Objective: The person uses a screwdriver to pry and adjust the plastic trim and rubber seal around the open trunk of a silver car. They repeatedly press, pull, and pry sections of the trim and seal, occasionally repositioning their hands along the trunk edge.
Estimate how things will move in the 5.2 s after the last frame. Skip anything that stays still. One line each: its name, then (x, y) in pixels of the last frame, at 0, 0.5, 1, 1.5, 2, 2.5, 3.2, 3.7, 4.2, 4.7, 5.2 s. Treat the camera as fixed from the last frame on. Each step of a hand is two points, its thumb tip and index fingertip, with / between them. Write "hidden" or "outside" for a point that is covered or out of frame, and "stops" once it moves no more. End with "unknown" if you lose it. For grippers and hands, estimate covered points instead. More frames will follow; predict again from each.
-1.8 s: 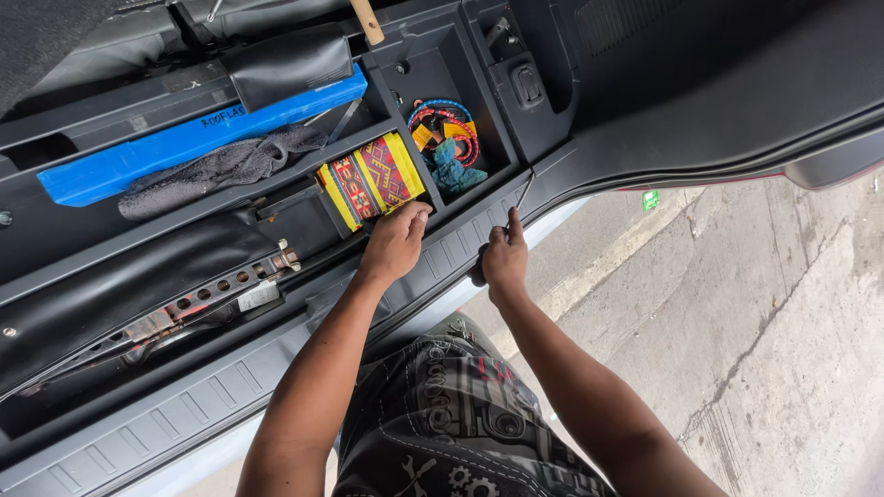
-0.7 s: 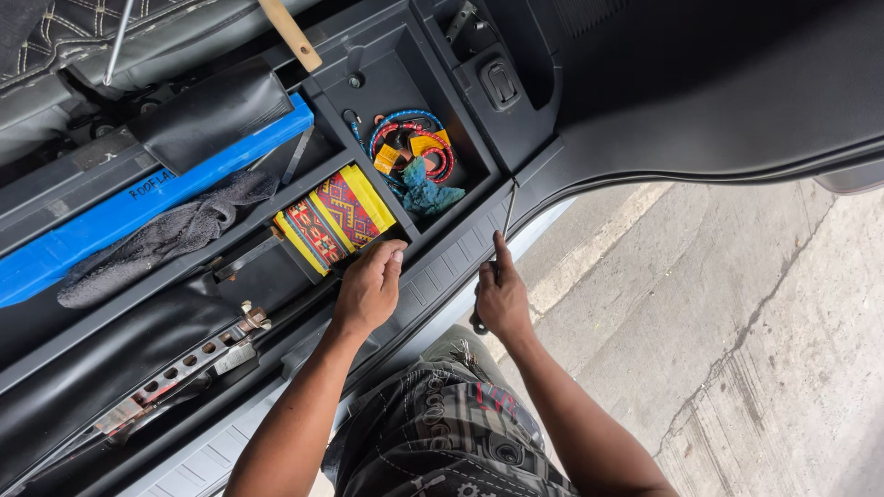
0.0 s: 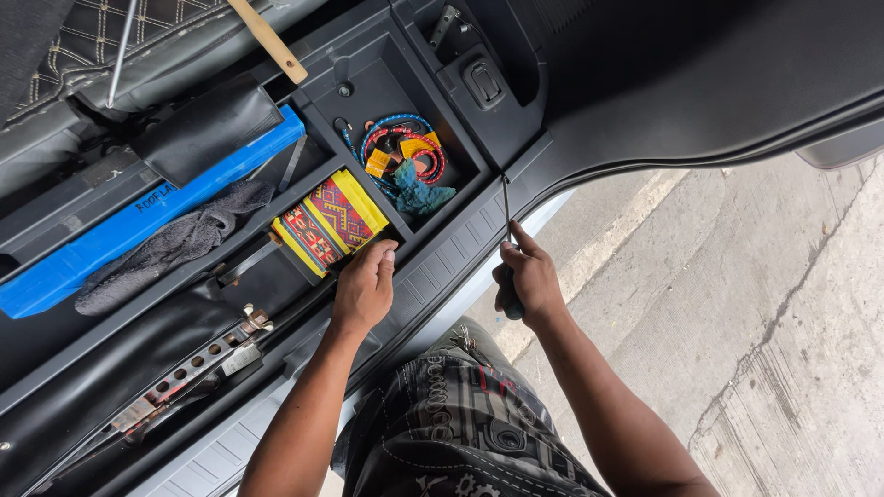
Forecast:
screwdriver with blue and black handle: (508, 251) (477, 264) (507, 249) (501, 252) (504, 257) (447, 299) (450, 293) (448, 275) (454, 272) (472, 268) (477, 264)
left hand: (389, 252)/(393, 243) (478, 235)/(475, 250) (509, 198)/(498, 214) (503, 203)/(495, 215) (500, 196)/(495, 213) (461, 207)/(460, 235) (419, 205)/(429, 228) (409, 195)/(423, 215) (415, 197)/(428, 216) (430, 193)/(441, 205) (437, 193)/(444, 205)
right hand: (506, 245)/(513, 224) (471, 292)/(482, 254) (510, 269)/(512, 240) (506, 271)/(509, 246) (509, 260)/(505, 241) (520, 217)/(508, 238) (499, 115)/(504, 146) (516, 142)/(520, 145) (479, 171)/(493, 137) (601, 116)/(584, 135) (515, 83)/(516, 115)

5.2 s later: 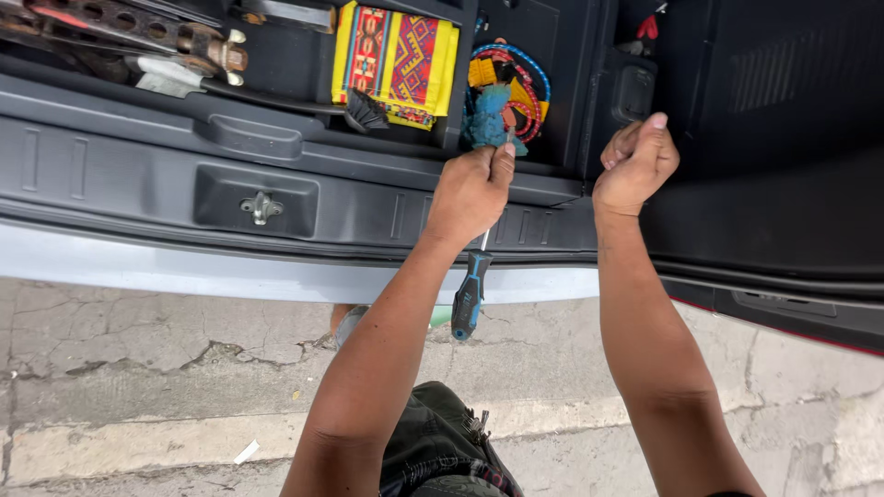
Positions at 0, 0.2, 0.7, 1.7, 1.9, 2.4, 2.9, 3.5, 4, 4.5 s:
screwdriver with blue and black handle: (479, 257) (505, 262) (548, 308) (486, 293) (493, 294) (512, 292) (541, 274) (554, 265) (550, 252) (562, 225)
left hand: (510, 145)/(501, 173) (513, 147)/(509, 164) (560, 151)/(567, 138) (564, 185)/(597, 144) (573, 181)/(575, 144) (577, 185)/(577, 141) (568, 186)/(594, 138) (561, 195)/(574, 207) (597, 246)/(587, 237) (595, 227)/(583, 210)
right hand: (669, 109)/(637, 152) (552, 245)/(527, 220) (542, 338)/(552, 312) (464, 313)/(493, 313) (466, 314)/(495, 314) (472, 313)/(511, 310) (487, 320)/(530, 297) (515, 303)/(547, 282) (508, 295)/(548, 257) (515, 234)/(529, 243)

